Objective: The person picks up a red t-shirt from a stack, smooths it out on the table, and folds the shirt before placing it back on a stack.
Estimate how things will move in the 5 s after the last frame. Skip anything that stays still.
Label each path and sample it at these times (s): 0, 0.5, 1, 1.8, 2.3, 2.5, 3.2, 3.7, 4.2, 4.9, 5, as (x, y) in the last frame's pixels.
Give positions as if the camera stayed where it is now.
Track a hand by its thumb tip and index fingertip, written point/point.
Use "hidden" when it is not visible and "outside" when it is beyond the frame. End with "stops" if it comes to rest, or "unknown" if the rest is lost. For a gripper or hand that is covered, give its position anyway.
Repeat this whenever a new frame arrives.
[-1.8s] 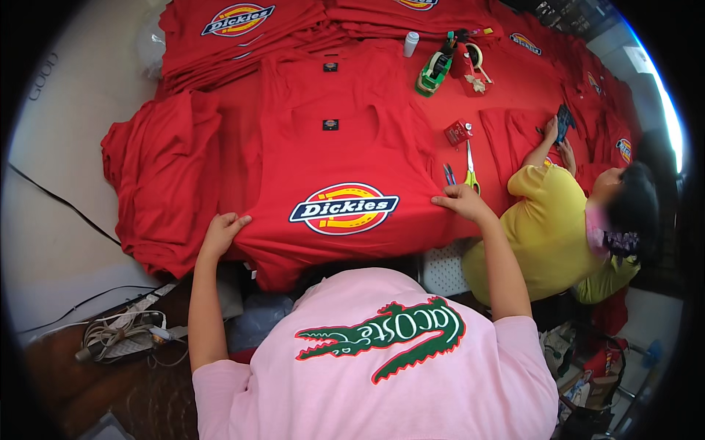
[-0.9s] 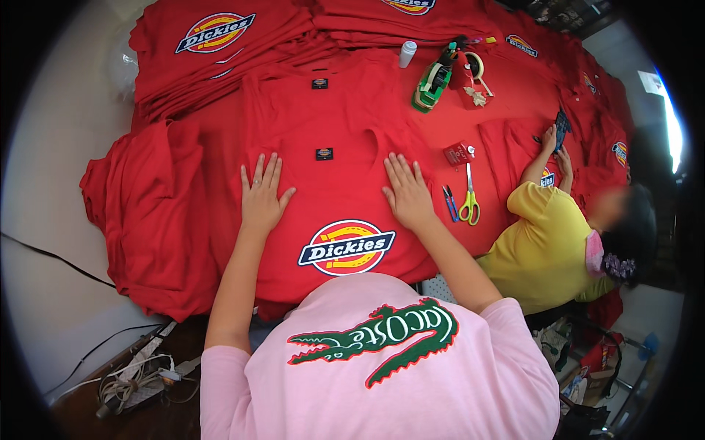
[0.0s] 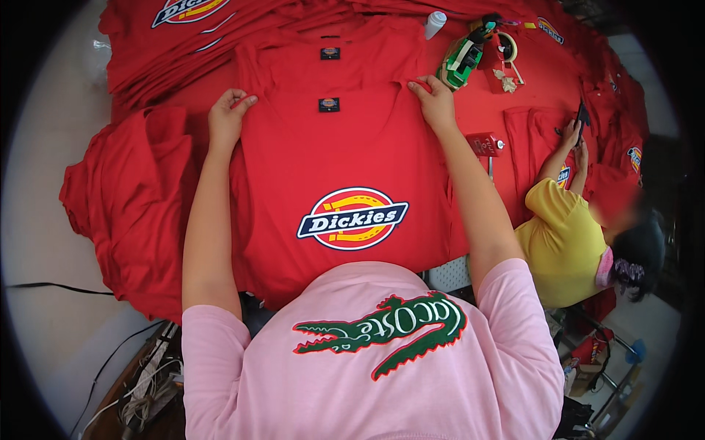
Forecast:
red sleeveless Dickies shirt: (344, 189) (345, 191) (345, 191) (348, 197) (369, 303) (304, 158) outside (191, 4) stops
red sleeveless Dickies shirt: (331, 71) (331, 71) (331, 71) (331, 71) (331, 71) (331, 71) (331, 71) (342, 141) (351, 218) (350, 232) (350, 232)
left hand: (253, 96)/(246, 98) (319, 202)/(317, 172) (245, 249)/(232, 236) (243, 250)/(252, 245) (140, 334)/(149, 312) (64, 187)/(79, 182) (99, 80)/(97, 75) (307, 48)/(307, 34) (276, 257)/(272, 252) (291, 251)/(280, 236) (284, 250)/(273, 236)
right hand: (408, 84)/(414, 81) (383, 158)/(390, 123) (452, 220)/(463, 200) (449, 222)/(452, 221) (587, 234)/(579, 221) (560, 21)/(539, 11) outside (410, 26)/(414, 22) (445, 224)/(435, 224) (412, 231)/(412, 214) (417, 229)/(418, 211)

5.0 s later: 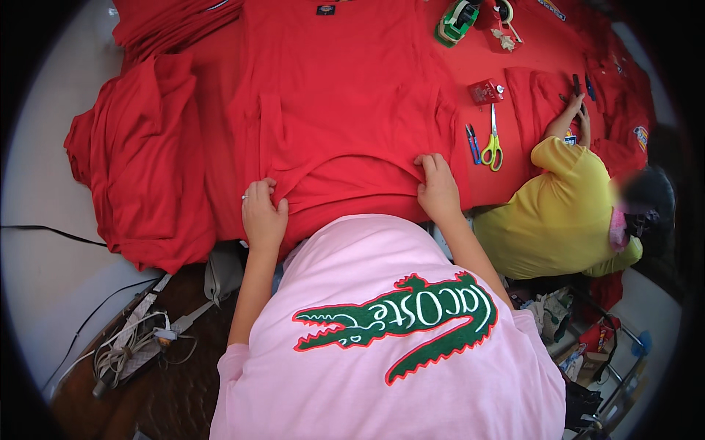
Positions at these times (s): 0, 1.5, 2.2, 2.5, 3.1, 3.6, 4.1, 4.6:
red sleeveless Dickies shirt: (350, 181) (341, 157) (310, 110) (320, 125) (345, 117) (355, 126) (351, 125) (345, 135)
left hand: (281, 196)/(271, 181) (231, 135)/(246, 143) (250, 32)/(223, 22) (246, 109)/(244, 106) (341, 159)/(347, 139) (309, 141)/(316, 118) (289, 115)/(294, 105) (334, 109)/(319, 82)
right hand: (420, 180)/(420, 160) (454, 108)/(450, 104) (388, 80)/(412, 37) (395, 104)/(405, 70) (424, 63)/(430, 43) (433, 122)/(439, 101) (442, 110)/(453, 110) (348, 174)/(339, 167)

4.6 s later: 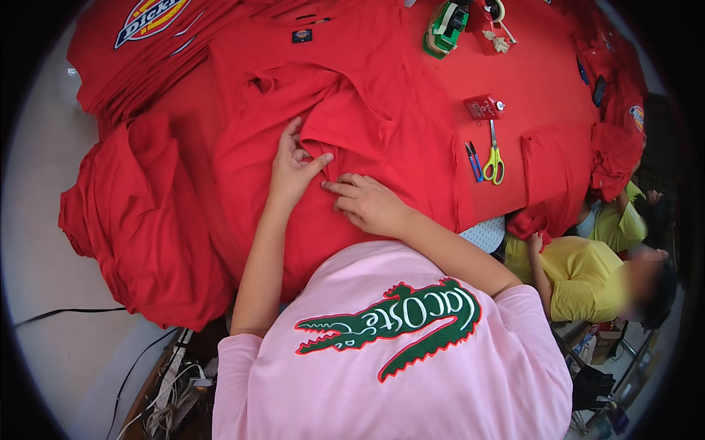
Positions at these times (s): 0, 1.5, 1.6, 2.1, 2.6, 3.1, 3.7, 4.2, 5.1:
red sleeveless Dickies shirt: (342, 176) (339, 174) (351, 167) (341, 168) (343, 169) (335, 183) (349, 249) (329, 115) (329, 115)
left hand: (326, 150)/(305, 120) (275, 93)/(284, 91) (278, 116)/(279, 109) (237, 209)/(229, 205) (225, 197)/(220, 196) (229, 204)/(227, 198) (182, 294)/(178, 264) (223, 149)/(211, 134) (338, 321)/(344, 322)
right hand: (350, 214)/(340, 208) (377, 168)/(381, 161) (429, 133)/(433, 131) (437, 163)/(442, 159) (435, 174)/(436, 171) (447, 207)/(439, 205) (520, 190)/(510, 177) (432, 103)/(429, 86) (467, 261)/(461, 264)

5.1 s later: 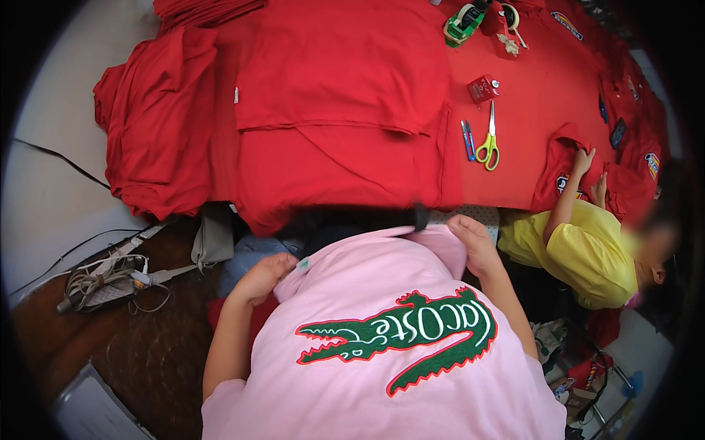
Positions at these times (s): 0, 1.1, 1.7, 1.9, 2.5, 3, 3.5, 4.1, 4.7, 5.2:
left hand: (293, 262)/(300, 268) (334, 250)/(329, 244) (313, 277)/(303, 276) (298, 313)/(290, 310) (320, 263)/(314, 250) (294, 257)/(299, 268) (302, 242)/(309, 246) (303, 265)/(300, 257) (330, 191)/(325, 198) (307, 230)/(301, 232)
right hand: (444, 235)/(437, 239) (433, 264)/(434, 250) (432, 265)/(425, 259) (434, 257)/(427, 248) (508, 249)/(515, 248) (445, 246)/(434, 252) (436, 238)/(427, 244) (463, 204)/(463, 209) (406, 131)/(396, 113) (406, 103)/(407, 106)

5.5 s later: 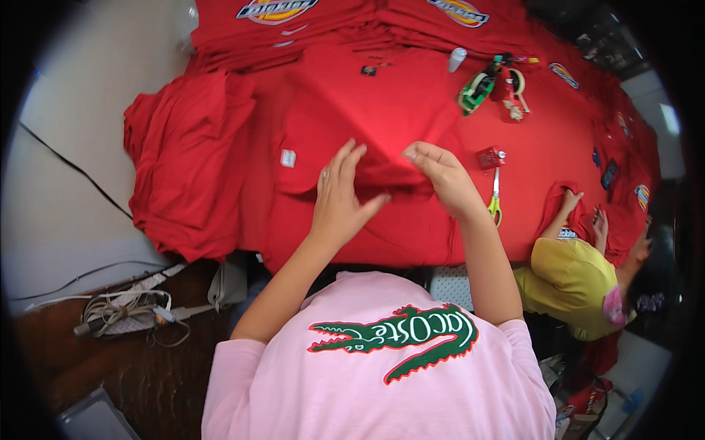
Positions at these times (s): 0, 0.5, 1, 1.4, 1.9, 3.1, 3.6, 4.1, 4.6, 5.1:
red sleeveless Dickies shirt: (369, 132) (412, 162) (365, 153) (354, 172) (464, 124) (388, 153) (346, 38) (365, 120) (368, 170) (370, 167)
left hand: (375, 193)/(359, 154) (424, 152)/(456, 111) (392, 228)/(396, 204) (396, 239)/(429, 218) (112, 124)/(137, 93) unknown
right hand: (418, 152)/(409, 157) (449, 176)/(471, 145) (537, 189)/(485, 157) (519, 203)/(505, 170) (643, 199)/(653, 191) (638, 241)/(663, 137) outside (535, 153)/(536, 143) (461, 245)/(467, 229) (419, 186)/(433, 159)

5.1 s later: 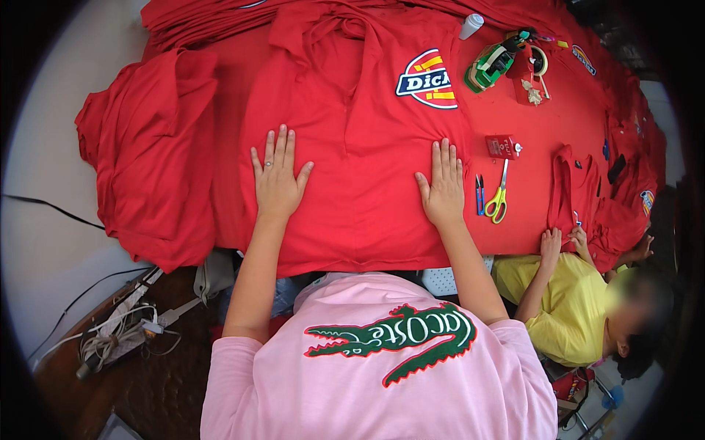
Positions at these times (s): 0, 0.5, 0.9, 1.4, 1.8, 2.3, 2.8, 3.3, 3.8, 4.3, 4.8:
red sleeveless Dickies shirt: (358, 148) (356, 144) (354, 139) (359, 141) (357, 153) (357, 156) (380, 166) (220, 313) (369, 156) (371, 146) (362, 144)
left hand: (313, 162)/(294, 131) (332, 111)/(323, 103) (326, 105)/(319, 101) (322, 99)/(316, 92) (368, 215)/(367, 182) (281, 254)/(256, 241) (333, 253)/(324, 235) (237, 134)/(306, 67) (317, 77)/(316, 63) (300, 149)/(293, 124) (306, 143)/(294, 118)
right hand: (414, 172)/(433, 143) (392, 93)/(402, 87) (401, 90)/(406, 84) (397, 147)/(416, 118) (416, 201)/(435, 174) (430, 264)/(437, 241) (310, 201)/(319, 159) (365, 414)/(302, 404) (453, 228)/(458, 207) (347, 178)/(348, 141) (427, 146)/(447, 121)

